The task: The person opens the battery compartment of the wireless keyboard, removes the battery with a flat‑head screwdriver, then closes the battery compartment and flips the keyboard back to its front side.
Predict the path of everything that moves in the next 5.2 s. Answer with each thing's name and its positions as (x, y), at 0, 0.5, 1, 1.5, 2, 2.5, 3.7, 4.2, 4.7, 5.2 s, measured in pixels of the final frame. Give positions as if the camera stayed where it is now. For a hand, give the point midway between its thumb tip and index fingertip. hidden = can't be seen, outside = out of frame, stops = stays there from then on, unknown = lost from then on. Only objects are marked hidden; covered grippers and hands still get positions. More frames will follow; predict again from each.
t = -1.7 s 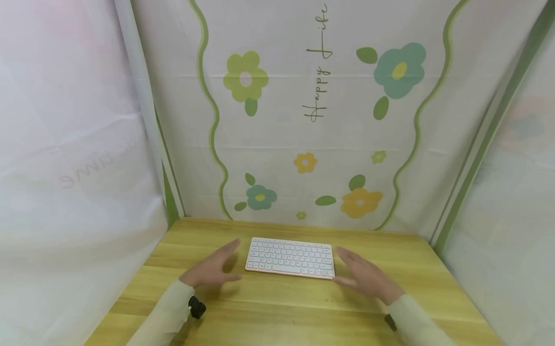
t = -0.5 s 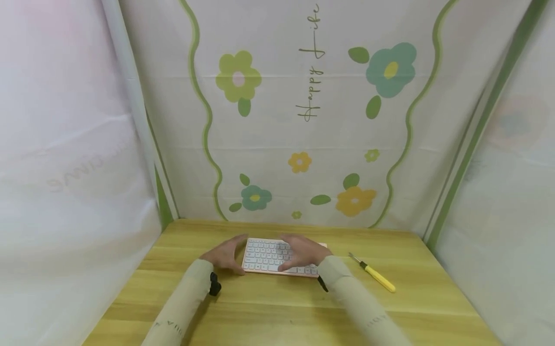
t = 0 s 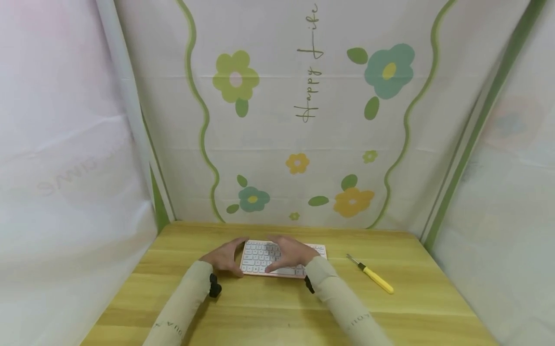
white and pink wireless keyboard: (284, 259) (285, 262) (288, 261) (289, 260) (291, 261) (291, 255) (303, 235) (298, 234) (293, 241) (287, 262)
small pink battery cover: hidden hidden hidden hidden hidden hidden hidden hidden (317, 211) (316, 242)
left hand: (245, 259) (246, 261) (251, 257) (255, 252) (257, 250) (259, 248) (294, 267) (292, 267) (260, 263) (248, 267)
right hand: (265, 255) (260, 253) (254, 251) (251, 253) (251, 253) (260, 239) (303, 199) (307, 195) (327, 225) (329, 262)

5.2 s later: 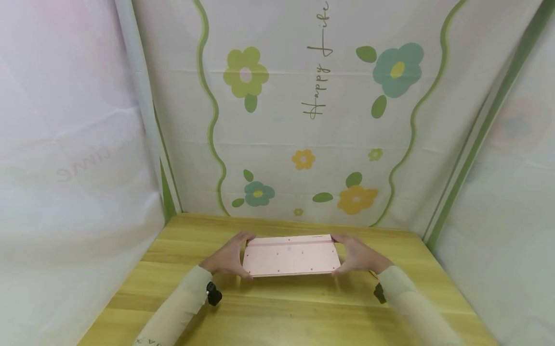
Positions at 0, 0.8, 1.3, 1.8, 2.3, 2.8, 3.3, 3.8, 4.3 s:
white and pink wireless keyboard: (291, 256) (292, 268) stops
small pink battery cover: (320, 237) (321, 252) stops
right hand: (332, 257) (332, 272) (331, 272) (333, 259) (322, 255) (321, 257) (320, 257) (321, 256) (322, 253)

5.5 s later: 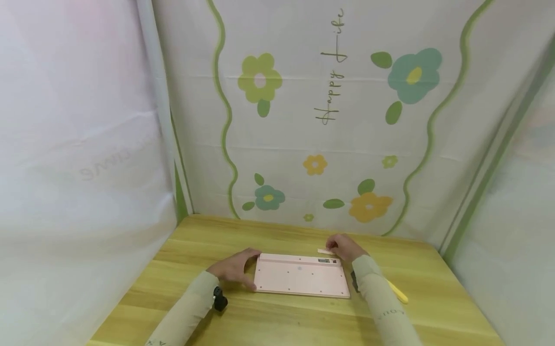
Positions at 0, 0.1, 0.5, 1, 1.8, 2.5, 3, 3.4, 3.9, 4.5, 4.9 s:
yellow-handled flat-head screwdriver: (392, 286) (392, 286) (392, 286) (392, 286) (384, 279) (385, 274) (376, 264) (355, 257) (349, 255) (338, 252) (343, 250)
right hand: (331, 252) (334, 251) (360, 256) (388, 281) (385, 287) (387, 279) (377, 269) (358, 262) (351, 260) (343, 256) (345, 257)

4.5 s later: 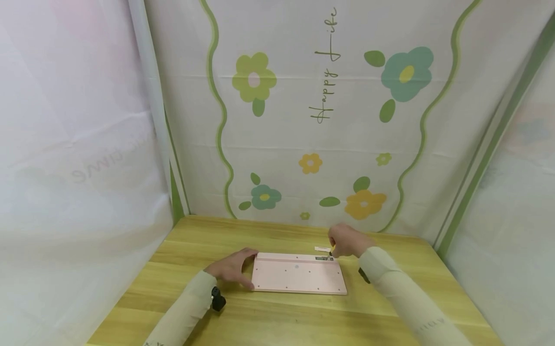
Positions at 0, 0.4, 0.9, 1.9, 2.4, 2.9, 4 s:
yellow-handled flat-head screwdriver: (334, 249) (339, 247) (348, 251) (361, 254) (378, 263) (379, 272) (387, 280)
right hand: (340, 254) (341, 254) (350, 256) (363, 260) (381, 269) (383, 278) (356, 261)

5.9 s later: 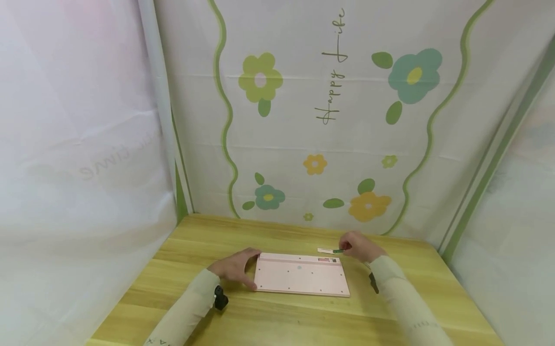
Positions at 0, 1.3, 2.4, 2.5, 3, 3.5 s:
right hand: (344, 255) (348, 258) (326, 253) (326, 253) (327, 252) (328, 257)

